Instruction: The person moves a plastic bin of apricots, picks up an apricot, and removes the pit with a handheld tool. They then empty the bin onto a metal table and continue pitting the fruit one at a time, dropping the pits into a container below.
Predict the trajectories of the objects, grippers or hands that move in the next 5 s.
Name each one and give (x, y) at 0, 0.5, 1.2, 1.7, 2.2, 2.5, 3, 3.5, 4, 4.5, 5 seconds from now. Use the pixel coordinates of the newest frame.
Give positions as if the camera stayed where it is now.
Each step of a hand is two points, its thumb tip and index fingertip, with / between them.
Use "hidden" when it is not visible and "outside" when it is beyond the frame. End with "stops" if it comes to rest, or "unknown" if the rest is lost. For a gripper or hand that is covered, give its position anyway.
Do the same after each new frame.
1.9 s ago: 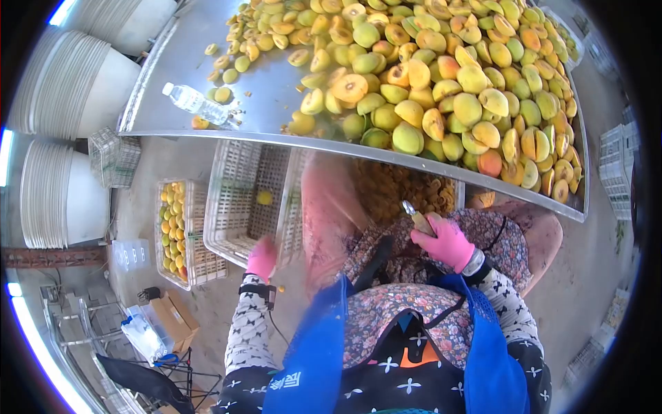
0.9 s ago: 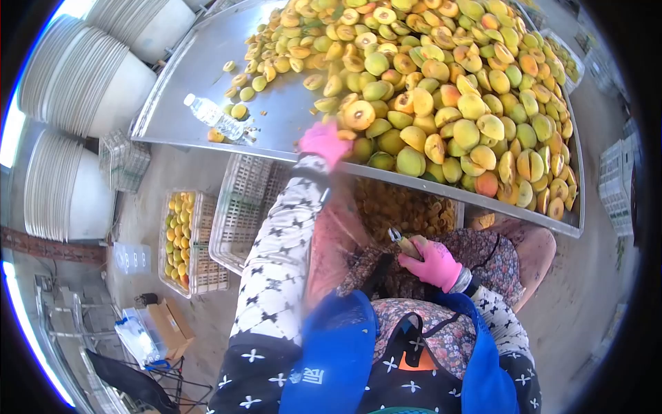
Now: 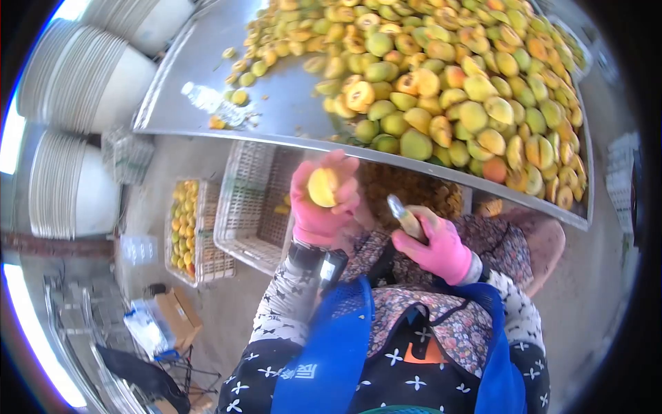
pitting tool with wooden handle: (405, 218) (442, 189) (417, 214) (417, 216) (414, 223) (409, 222) (405, 223) (409, 228) (416, 234) (432, 220) (454, 212)
small yellow apricot half: (323, 187) (400, 197) (401, 200) (405, 209) (402, 213) (408, 205) (409, 200) (409, 205) (411, 214) (307, 195) hidden
left hand: (301, 166)/(339, 155) (382, 172)/(409, 165) (392, 174)/(407, 171) (404, 189)/(410, 177) (406, 191)/(412, 186) (407, 181)/(412, 177) (403, 172)/(412, 181) (408, 181)/(413, 187) (418, 188)/(421, 208) (312, 163)/(314, 158) (368, 112)/(358, 84)
right hand: (398, 239)/(404, 213) (419, 213)/(421, 194) (414, 231)/(419, 211) (415, 235)/(427, 219) (414, 241)/(411, 221) (405, 243)/(406, 222) (396, 247)/(404, 232) (401, 253)/(400, 249) (416, 263)/(416, 265) (430, 235)/(439, 228) (453, 230)/(463, 212)

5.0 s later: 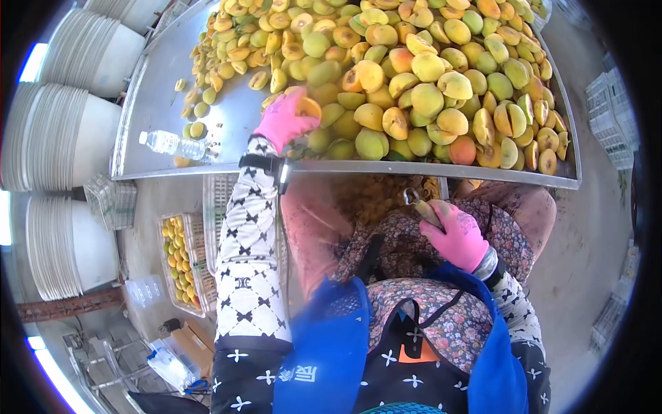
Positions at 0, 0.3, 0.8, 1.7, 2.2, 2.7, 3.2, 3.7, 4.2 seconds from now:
pitting tool with wooden handle: (423, 208) (396, 192) (390, 197) (379, 224) (382, 237) (420, 227) (427, 215) (387, 219) (380, 220)
large orange apricot half: (306, 109) (313, 131) (365, 189) (368, 198) (373, 208) (263, 239) hidden hidden hidden
yellow apricot half: hidden hidden (289, 131) (289, 131) (289, 131) (289, 131) (294, 131) (343, 206) (359, 219)
left hand: (315, 120)/(301, 93) (312, 126)/(308, 115) (342, 170)/(363, 149) (355, 180)/(359, 164) (357, 182)/(370, 176) (258, 192)/(259, 181) (299, 132)/(290, 120) (336, 188)/(346, 168) (345, 191)/(359, 179)
right hand: (425, 227)/(432, 206) (394, 217)/(402, 187) (396, 216)/(402, 189) (377, 245)/(386, 230) (380, 269)/(382, 264) (421, 239)/(430, 228) (427, 237)/(434, 216) (390, 235)/(401, 222) (380, 236)/(391, 220)

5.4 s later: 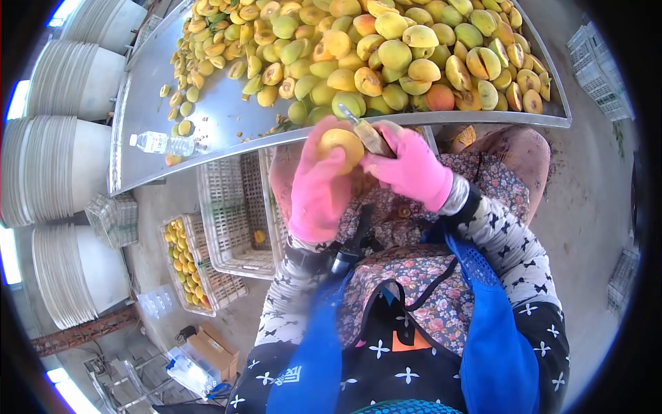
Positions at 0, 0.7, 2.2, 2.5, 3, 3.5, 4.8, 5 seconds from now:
pitting tool with wooden handle: (366, 134) (361, 169) (371, 195) (374, 199) (391, 192) (352, 176) (415, 201) (426, 141)
yellow apricot half: (340, 150) (334, 162) (354, 171) (351, 174) (285, 182) (317, 157) (225, 242) hidden
left hand: (336, 152)/(331, 120) (323, 147)/(328, 131) (329, 136)/(362, 153) (331, 141)/(360, 150) (274, 176)/(281, 174) (289, 138)/(314, 130) (204, 230)/(201, 222) (204, 201)/(198, 190)
right hand: (365, 163)/(364, 137) (372, 183)/(374, 165) (374, 222)/(375, 221) (384, 232)/(378, 230) (396, 210)/(393, 199) (356, 194)/(358, 175) (418, 215)/(420, 201) (427, 158)/(431, 141)

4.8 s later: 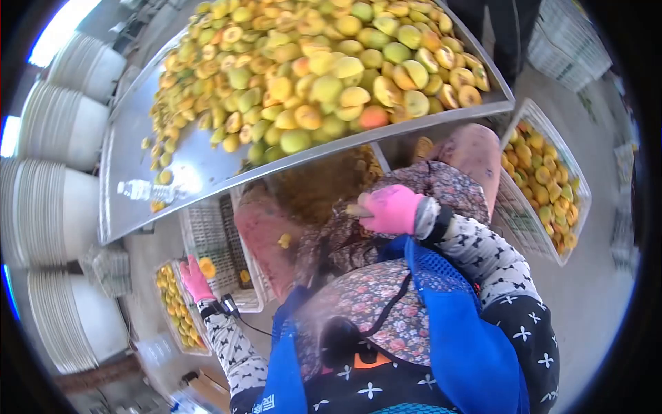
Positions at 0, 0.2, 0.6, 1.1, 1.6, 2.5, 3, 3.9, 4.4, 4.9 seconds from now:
pitting tool with wooden handle: (358, 210) (351, 156) hidden hidden hidden hidden hidden hidden hidden hidden
white plastic crate for unpitted apricots: (539, 183) (539, 183) (539, 183) (539, 183) (539, 183) (556, 188) (549, 194) (543, 208) stops
left hand: (189, 260)/(187, 254) (185, 231)/(180, 223) (238, 144)/(239, 136) (194, 180)/(190, 176) (179, 173)/(177, 172) (529, 161)/(509, 153) (511, 185)/(501, 174) (509, 162)/(492, 152) (510, 170)/(506, 163) (507, 176)/(500, 171)
right hand: (362, 221)/(363, 209) (355, 169)/(356, 154) (275, 155)/(273, 137) (419, 124)/(409, 93) (441, 70)/(426, 48) (594, 264)/(596, 270) (596, 254)/(597, 257) (592, 252)/(592, 254) (592, 248)/(592, 248) (600, 235)/(596, 230)

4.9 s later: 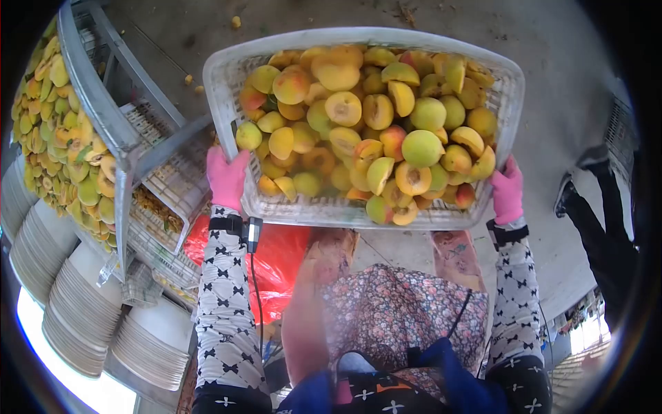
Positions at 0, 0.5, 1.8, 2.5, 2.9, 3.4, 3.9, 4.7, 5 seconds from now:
white plastic crate for unpitted apricots: (365, 128) (362, 161) (127, 307) (96, 263) (89, 247) (60, 240) (59, 248) (40, 206) (55, 165)
left hand: (245, 154)/(240, 146) (219, 175)/(240, 188) (148, 351)/(159, 347) (109, 348)/(114, 327) (144, 353)/(137, 325) (76, 297)/(82, 283) (111, 319)/(118, 300) (40, 263)/(43, 280) unknown
right hand: (491, 166)/(491, 149) (510, 152)/(501, 168) unknown

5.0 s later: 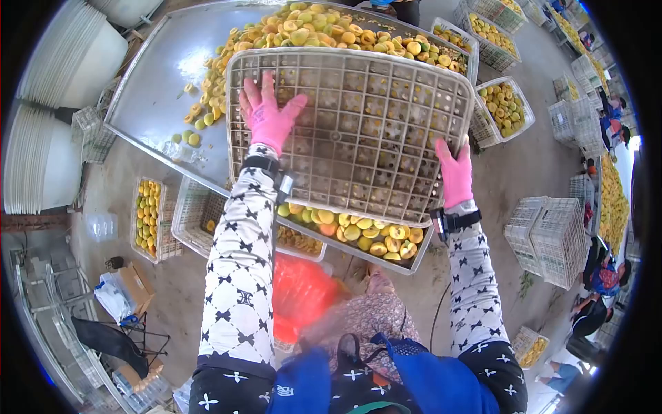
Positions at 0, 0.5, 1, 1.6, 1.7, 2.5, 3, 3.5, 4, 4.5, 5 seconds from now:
white plastic crate for unpitted apricots: (350, 137) (339, 137) (338, 105) (342, 99) (342, 93) (342, 85) (340, 92) (333, 58) (430, 112) (541, 277) (490, 276)
right hand: (440, 145)/(450, 134) (420, 176)/(438, 155) (422, 130)/(433, 125) (425, 125)/(436, 119) (425, 114)/(434, 109) (425, 95)/(437, 98) (443, 102)/(448, 106) (465, 42)/(465, 45) (605, 186)/(601, 171) (576, 297)/(583, 294) (483, 273)/(490, 271)

